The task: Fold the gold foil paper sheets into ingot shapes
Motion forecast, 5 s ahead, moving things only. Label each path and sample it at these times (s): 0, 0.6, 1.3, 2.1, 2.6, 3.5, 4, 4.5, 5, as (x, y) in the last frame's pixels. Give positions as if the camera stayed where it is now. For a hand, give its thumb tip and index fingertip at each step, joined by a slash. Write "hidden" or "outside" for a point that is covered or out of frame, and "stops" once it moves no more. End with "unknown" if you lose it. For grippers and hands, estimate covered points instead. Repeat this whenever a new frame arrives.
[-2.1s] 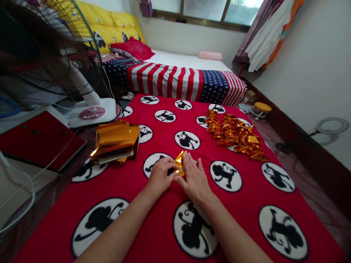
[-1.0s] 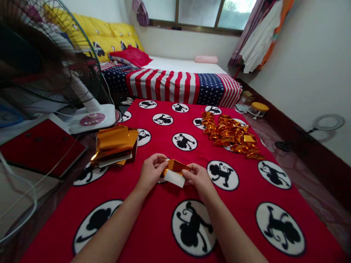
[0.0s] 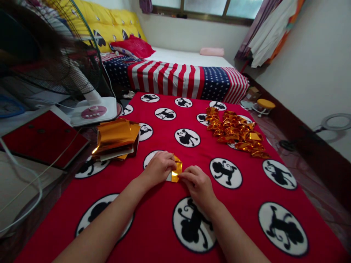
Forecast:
left hand: (173, 167)/(176, 171) (172, 177)/(177, 180) (171, 180)/(174, 183) (172, 176)/(173, 181) (173, 177)/(173, 181) (174, 177)/(177, 177) (174, 177)/(177, 178) (169, 176)/(177, 177) (165, 176)/(176, 179)
right hand: (183, 177)/(177, 177) (182, 179)/(179, 181) (179, 175)/(181, 177) (179, 175)/(181, 177) (178, 175)/(181, 178) (178, 174)/(180, 176) (186, 175)/(186, 174) (187, 177)/(183, 179) (179, 179)/(175, 181)

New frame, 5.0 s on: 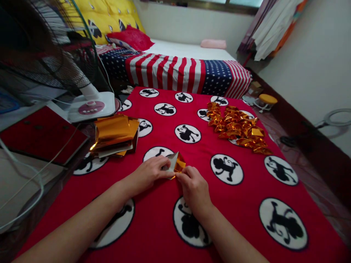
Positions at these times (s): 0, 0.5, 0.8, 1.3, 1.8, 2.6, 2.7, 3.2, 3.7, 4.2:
left hand: (165, 173)/(176, 175) (166, 172)/(172, 173) (163, 166)/(170, 166) (164, 166)/(168, 166) (166, 171)/(167, 170) (165, 177)/(168, 173) (164, 178)/(168, 173) (169, 177)/(170, 178) (172, 184)/(172, 184) (172, 184)/(173, 184)
right hand: (180, 176)/(175, 178) (179, 177)/(175, 178) (179, 179)/(175, 177) (177, 179)/(175, 177) (177, 177)/(176, 177) (176, 180)/(176, 183) (176, 180)/(176, 183) (184, 178)/(182, 179) (184, 185)/(180, 183) (184, 185)/(177, 183)

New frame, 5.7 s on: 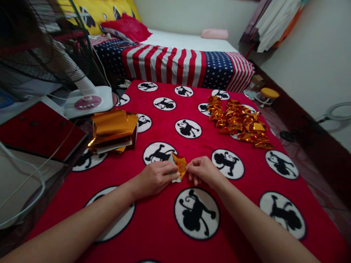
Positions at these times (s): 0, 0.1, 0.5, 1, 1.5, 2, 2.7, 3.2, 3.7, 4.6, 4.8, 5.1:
left hand: (174, 179)/(181, 176) (174, 179)/(181, 176) (174, 179)/(180, 177) (174, 179)/(180, 179) (173, 181)/(180, 179) (176, 177)/(179, 176) (178, 175)/(179, 174) stops
right hand: (185, 168)/(188, 174) (185, 169)/(187, 174) (184, 170)/(187, 173) (185, 175)/(186, 175) (184, 184)/(180, 184) (183, 181)/(182, 183) (183, 180)/(183, 182) (183, 180)/(183, 182) (183, 179)/(183, 182) (183, 180)/(183, 180) (183, 181)/(182, 183) (183, 183)/(182, 185)

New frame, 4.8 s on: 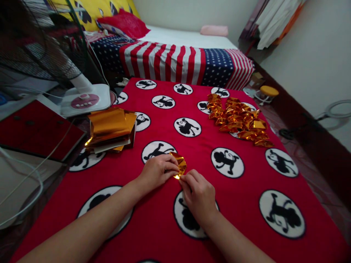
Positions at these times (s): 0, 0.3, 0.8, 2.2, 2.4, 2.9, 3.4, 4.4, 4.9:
gold foil paper sheet: (180, 165) (180, 165) (180, 165) (179, 160) (179, 162) (172, 163) (173, 163) (179, 164) (180, 164)
left hand: (178, 171)/(181, 172) (178, 171)/(181, 172) (178, 172)/(180, 173) (182, 166)/(180, 169) (177, 165)/(180, 165) (159, 159)/(164, 159) (166, 160)/(169, 153) (170, 171)/(176, 167) (171, 171)/(176, 169)
right hand: (182, 180)/(182, 182) (183, 182)/(182, 184) (187, 192)/(177, 178) (186, 169)/(181, 169) (184, 175)/(178, 174) (182, 175)/(179, 177) (183, 175)/(180, 178) (191, 168)/(187, 168) (189, 168)/(186, 167)

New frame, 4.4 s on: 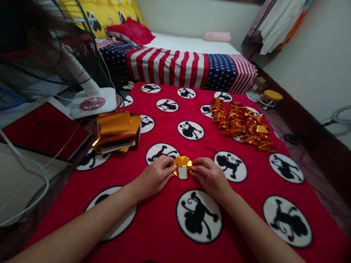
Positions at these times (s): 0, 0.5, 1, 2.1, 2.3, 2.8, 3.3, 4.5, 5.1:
gold foil paper sheet: (183, 167) (183, 167) (183, 166) (182, 162) (183, 162) (183, 161) (182, 161) (181, 162) (179, 152)
left hand: (174, 173)/(179, 170) (174, 173)/(180, 171) (175, 176)/(182, 170) (175, 163)/(177, 165) (175, 162)/(177, 164) (175, 162)/(176, 164) (175, 161)/(176, 164) (174, 162)/(174, 158) (181, 152)/(180, 153)
right hand: (194, 171)/(190, 171) (192, 171)/(189, 170) (192, 169)/(189, 170) (192, 163)/(191, 165) (192, 162)/(190, 164) (191, 161)/(191, 164) (191, 160)/(192, 163) (191, 161)/(191, 162) (187, 153)/(187, 152)

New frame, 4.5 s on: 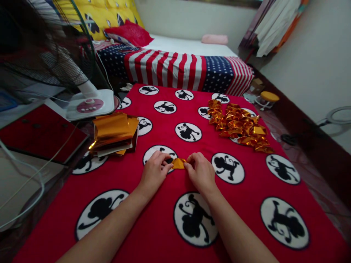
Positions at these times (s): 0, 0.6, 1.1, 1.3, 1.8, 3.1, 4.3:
gold foil paper sheet: (178, 164) (176, 154) (177, 154) (177, 155) (177, 158) (173, 158) (177, 158)
left hand: (171, 164)/(172, 160) (178, 154)/(177, 155) (177, 155)/(177, 156) (177, 156)/(177, 156) (178, 158)/(178, 158) (176, 156)/(175, 156) (174, 154)/(175, 155)
right hand: (188, 163)/(188, 163) (184, 155)/(184, 154) (181, 156)/(181, 157) (182, 156)/(180, 158) (179, 158)/(178, 161) (181, 159)/(178, 164) (185, 158)/(184, 163)

